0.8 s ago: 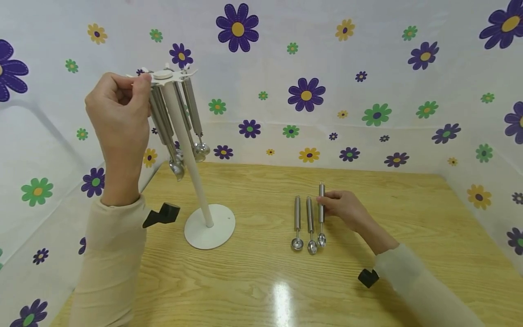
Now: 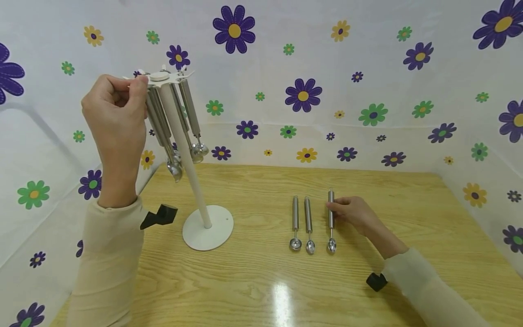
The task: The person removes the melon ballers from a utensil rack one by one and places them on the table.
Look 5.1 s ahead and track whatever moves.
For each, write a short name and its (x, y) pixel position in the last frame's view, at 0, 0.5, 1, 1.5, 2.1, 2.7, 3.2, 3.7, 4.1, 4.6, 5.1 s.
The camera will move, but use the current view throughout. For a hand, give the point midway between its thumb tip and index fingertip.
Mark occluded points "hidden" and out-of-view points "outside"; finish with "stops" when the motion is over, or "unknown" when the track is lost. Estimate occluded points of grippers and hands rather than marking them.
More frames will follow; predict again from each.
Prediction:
small oval steel melon baller: (332, 222) (327, 224) (324, 224) (322, 227) stops
right hand: (326, 204) (322, 207) (319, 211) (319, 213) (318, 199) (324, 160) (344, 88) (342, 85) (321, 88) (292, 93) (260, 93)

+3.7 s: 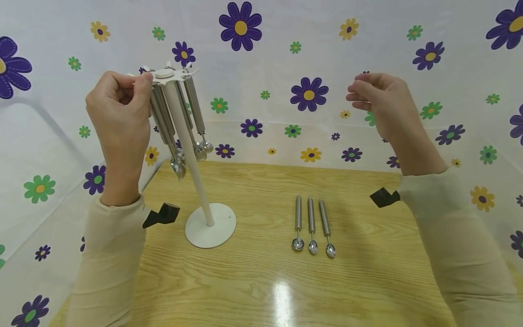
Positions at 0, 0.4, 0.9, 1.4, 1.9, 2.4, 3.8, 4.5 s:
round steel melon baller: (198, 115) (198, 115) (198, 115) (198, 115) (198, 115) (197, 117) (222, 124) (228, 122)
left hand: (152, 81) (153, 81) (154, 82) (155, 81) (154, 82) (153, 82) (156, 75) (159, 71)
right hand: (350, 84) (327, 87) (299, 92) (266, 91) (216, 93) (194, 91) (209, 102) (214, 99)

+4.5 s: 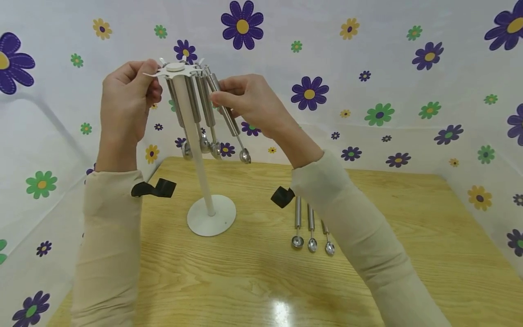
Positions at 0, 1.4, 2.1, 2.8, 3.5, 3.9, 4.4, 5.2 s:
round steel melon baller: (230, 119) (296, 143) (294, 171) (286, 195) (284, 208) (294, 208) (318, 210) (340, 217)
right hand: (216, 97) (289, 119) (287, 149) (281, 173) (280, 186) (289, 187) (312, 189) (331, 197)

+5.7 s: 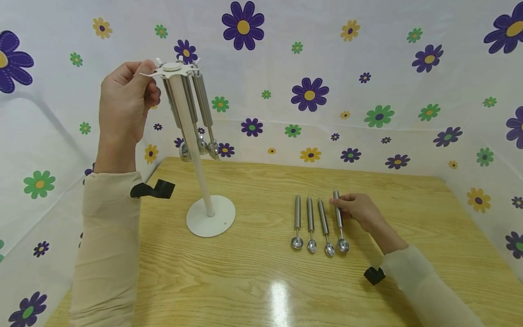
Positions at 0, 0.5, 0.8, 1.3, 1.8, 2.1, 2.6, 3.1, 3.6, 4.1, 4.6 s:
right hand: (330, 201) (331, 206) (331, 210) (331, 208) (341, 185) (351, 152) (371, 93) (384, 70) (360, 80) (317, 85) (272, 91)

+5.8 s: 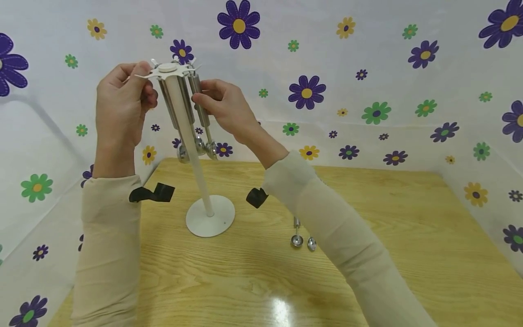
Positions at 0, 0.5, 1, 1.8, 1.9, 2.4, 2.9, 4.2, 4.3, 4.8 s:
large steel scoop: (203, 115) (205, 119) (204, 121) (204, 126) (205, 127) (211, 128) (215, 129) (287, 153) (287, 154) (279, 174)
right hand: (198, 95) (197, 97) (196, 98) (195, 110) (196, 112) (200, 115) (203, 116) (275, 132) (275, 132) (270, 152)

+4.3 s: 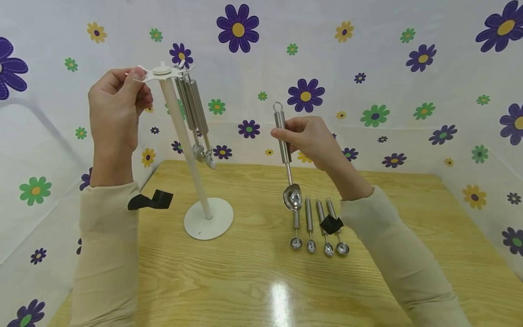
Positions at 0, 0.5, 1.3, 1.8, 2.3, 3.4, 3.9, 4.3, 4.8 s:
large steel scoop: (286, 157) (278, 177) (273, 212) (278, 213) (297, 215) (355, 218) (354, 220) (353, 223) (353, 225)
right hand: (274, 135) (269, 155) (267, 190) (272, 192) (292, 191) (344, 196) (343, 199) (342, 202) (341, 205)

